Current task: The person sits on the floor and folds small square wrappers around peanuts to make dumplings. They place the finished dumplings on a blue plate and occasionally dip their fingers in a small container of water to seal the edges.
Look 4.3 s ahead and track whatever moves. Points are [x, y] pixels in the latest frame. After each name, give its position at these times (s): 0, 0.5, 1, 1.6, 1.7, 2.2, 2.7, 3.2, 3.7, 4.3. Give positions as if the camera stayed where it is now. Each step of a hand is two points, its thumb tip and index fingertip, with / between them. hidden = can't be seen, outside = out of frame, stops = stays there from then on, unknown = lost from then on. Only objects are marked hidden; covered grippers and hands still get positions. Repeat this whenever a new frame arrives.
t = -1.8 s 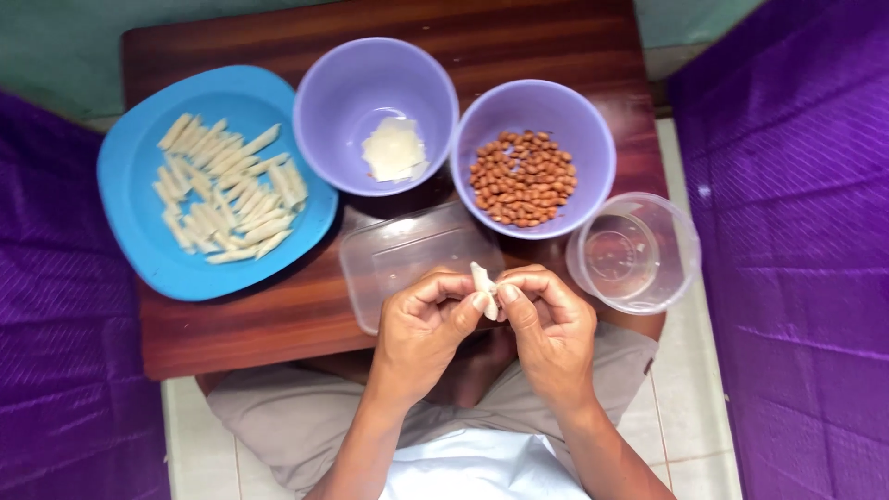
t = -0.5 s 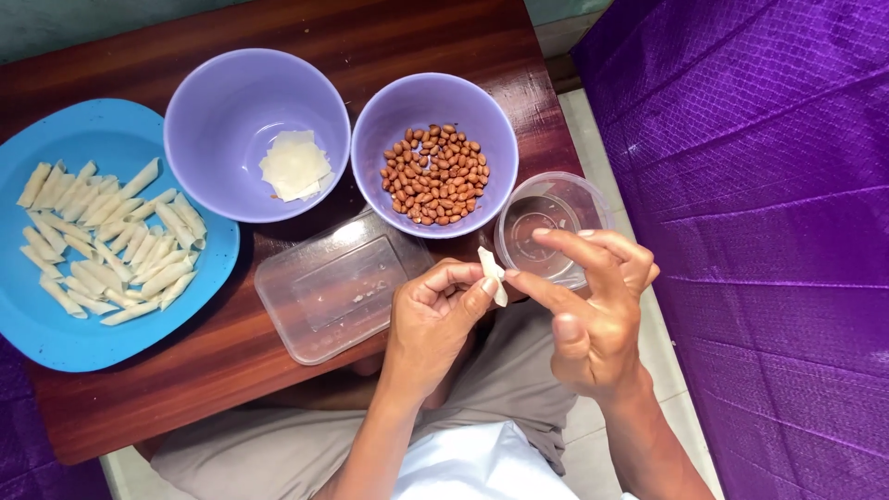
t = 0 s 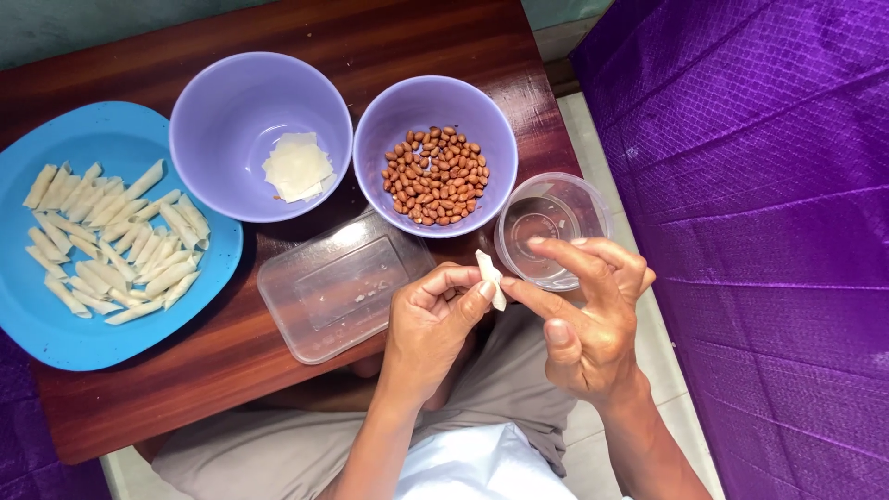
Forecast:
small rolled white dumpling: [490, 278] [480, 276] [470, 286] [469, 302] [469, 303] [466, 298] [459, 302] [460, 327] [439, 347] [286, 376]
left hand: [493, 287]/[494, 281] [477, 297]/[475, 284] [471, 306]/[467, 294] [473, 322]/[467, 305] [470, 321]/[465, 306] [469, 315]/[462, 309] [463, 315]/[462, 297] [460, 338]/[458, 326] [434, 368]/[429, 353] [233, 429]/[215, 410]
right hand: [552, 324]/[500, 286] [520, 317]/[530, 261] [497, 319]/[530, 269] [481, 332]/[524, 265] [479, 330]/[520, 275] [477, 326]/[523, 288] [471, 325]/[496, 292] [474, 348]/[502, 254] [450, 360]/[473, 272] [272, 411]/[238, 339]

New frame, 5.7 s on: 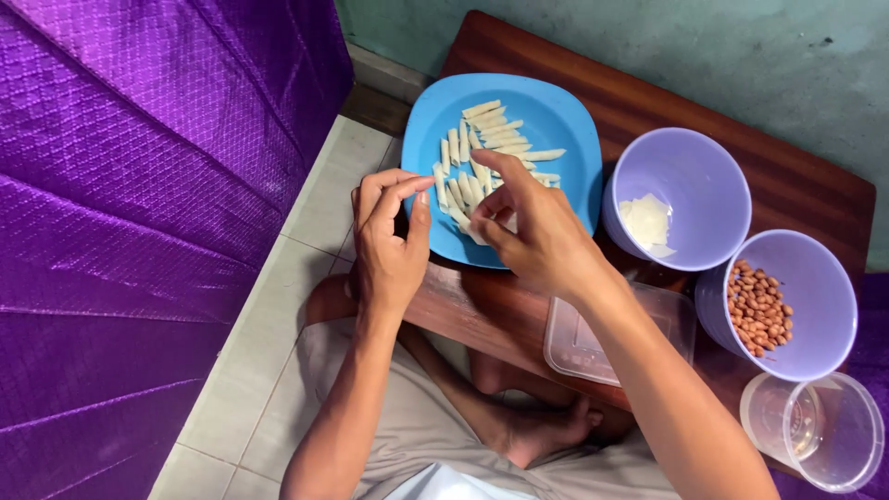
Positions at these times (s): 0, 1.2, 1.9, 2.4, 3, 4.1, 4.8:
small rolled white dumpling: [469, 229] [453, 219] [461, 224] stops
left hand: [425, 192]/[436, 182] [430, 194]/[436, 183] [432, 207]/[438, 197] [629, 347]/[647, 330] [709, 250]/[718, 241] [661, 384]/[658, 373] [646, 374]/[653, 371]
right hand: [485, 228]/[475, 156] [467, 218]/[462, 144] [543, 283]/[555, 295] [686, 383]/[672, 371] [785, 367]/[812, 353] [672, 377]/[701, 352] [670, 387]/[681, 372]

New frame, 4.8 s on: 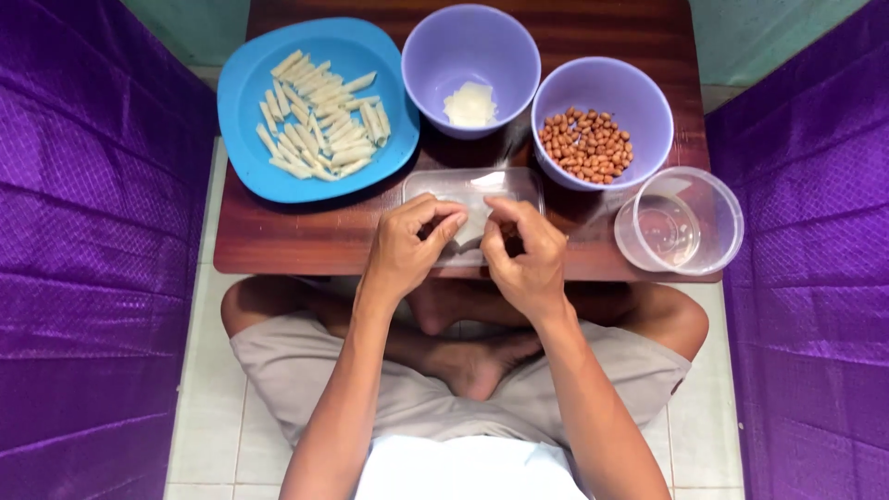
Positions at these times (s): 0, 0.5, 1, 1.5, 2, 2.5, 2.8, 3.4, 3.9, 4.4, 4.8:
white square dumpling wrapper: [471, 226] [462, 222] [462, 222] [462, 222] [462, 222] [516, 207] [528, 168] [511, 178] [507, 179] [504, 178] [489, 186]
left hand: [463, 217]/[469, 213] [444, 231]/[458, 208] [473, 307]/[479, 277] [478, 315]/[484, 288] [467, 217]/[449, 190] [511, 223]/[531, 174] [525, 155]/[551, 122] [518, 169]/[526, 160] [503, 167]/[496, 171] [496, 168]/[484, 176] [478, 136]/[461, 153]
right hand: [490, 221]/[484, 200] [484, 225]/[477, 216] [474, 291]/[475, 269] [474, 299]/[480, 273] [504, 230]/[506, 204] [508, 213]/[531, 180] [539, 176]/[561, 146] [524, 191]/[556, 164] [523, 190]/[556, 158] [529, 192]/[561, 168] [513, 192]/[533, 162]

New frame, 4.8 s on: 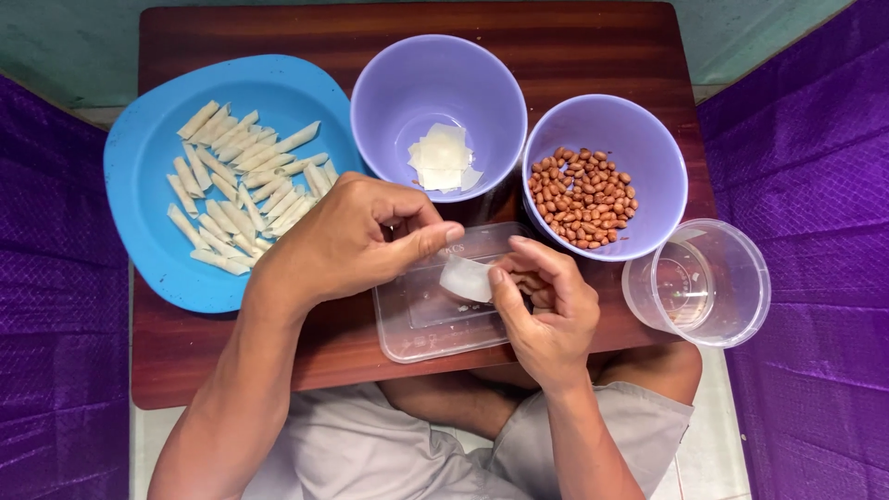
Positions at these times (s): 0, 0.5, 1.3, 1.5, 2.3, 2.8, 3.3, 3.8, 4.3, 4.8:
white square dumpling wrapper: [468, 278] [462, 270] hidden hidden hidden hidden hidden [444, 276] [435, 273] [433, 270]
left hand: [449, 234]/[430, 254] [469, 218]/[445, 250] [525, 196]/[518, 206] [528, 199]/[531, 203] [534, 186]/[563, 182] [535, 171]/[562, 172] [521, 225]/[535, 208] [444, 293]/[439, 285] [433, 295]/[435, 286] [432, 298]/[432, 289]
right hand: [497, 273]/[517, 238] [493, 263]/[499, 233] [561, 175]/[552, 158] [607, 149]/[590, 145] [584, 183]/[577, 167] [598, 167]/[589, 150] [515, 291]/[512, 269] [484, 282]/[488, 253] [453, 298]/[444, 263] [447, 293]/[442, 251]

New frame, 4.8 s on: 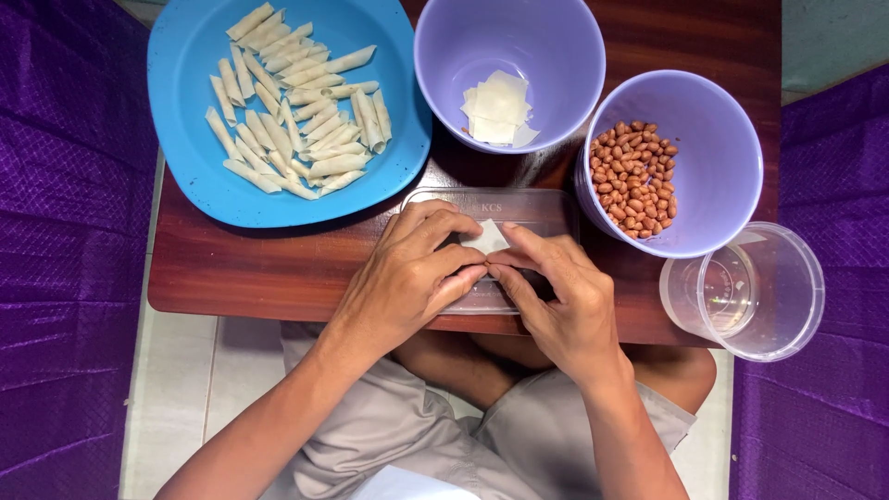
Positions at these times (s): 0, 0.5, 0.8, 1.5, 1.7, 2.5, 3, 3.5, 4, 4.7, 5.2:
white square dumpling wrapper: [486, 240] [486, 242] [490, 241] [488, 237] [486, 234] [483, 235] [480, 232] [477, 233] [477, 234] [476, 226] [538, 282]
left hand: [480, 269]/[480, 260] [478, 268]/[481, 261] [480, 265]/[482, 260] [477, 264]/[483, 251] [477, 264]/[484, 250] [474, 258]/[480, 247] [477, 257]/[480, 246] [477, 254]/[478, 245] [473, 247]/[478, 235] [468, 231]/[475, 212] [526, 285]/[539, 261]
right hand: [496, 266]/[502, 221] [499, 265]/[501, 233] [494, 272]/[490, 264] [497, 264]/[495, 259] [493, 262]/[493, 253] [489, 252]/[488, 245] [490, 251]/[487, 244] [486, 249]/[487, 239] [487, 245]/[490, 238] [488, 225]/[490, 227] [543, 279]/[524, 297]

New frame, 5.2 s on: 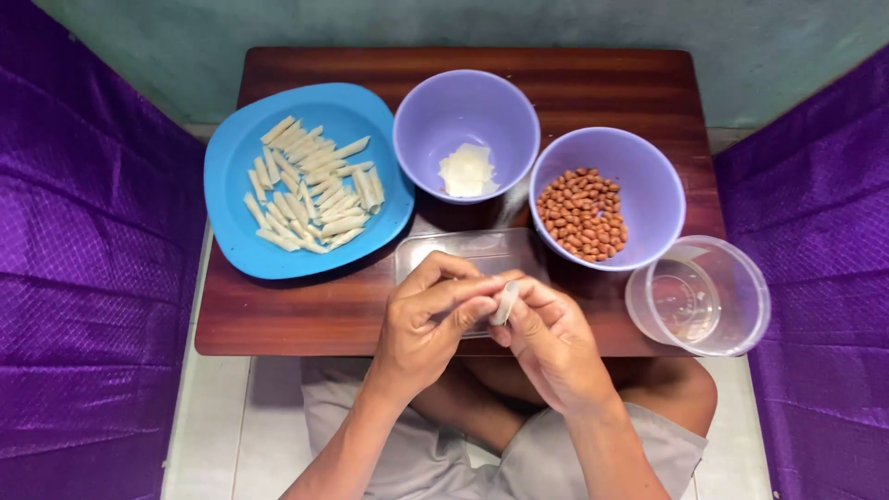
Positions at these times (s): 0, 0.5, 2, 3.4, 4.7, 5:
white square dumpling wrapper: [506, 301] [509, 308] [521, 270] [656, 323] [654, 342] [642, 342]
left hand: [493, 303]/[502, 283] [513, 316]/[514, 305] [528, 282]/[522, 282] [662, 329]/[657, 330] [652, 351]/[648, 347] [648, 361]/[639, 353]
right hand: [511, 300]/[499, 317] [509, 307]/[507, 304] [554, 320]/[567, 305] [763, 404]/[686, 332] [676, 370]/[678, 346] [658, 380]/[663, 355]

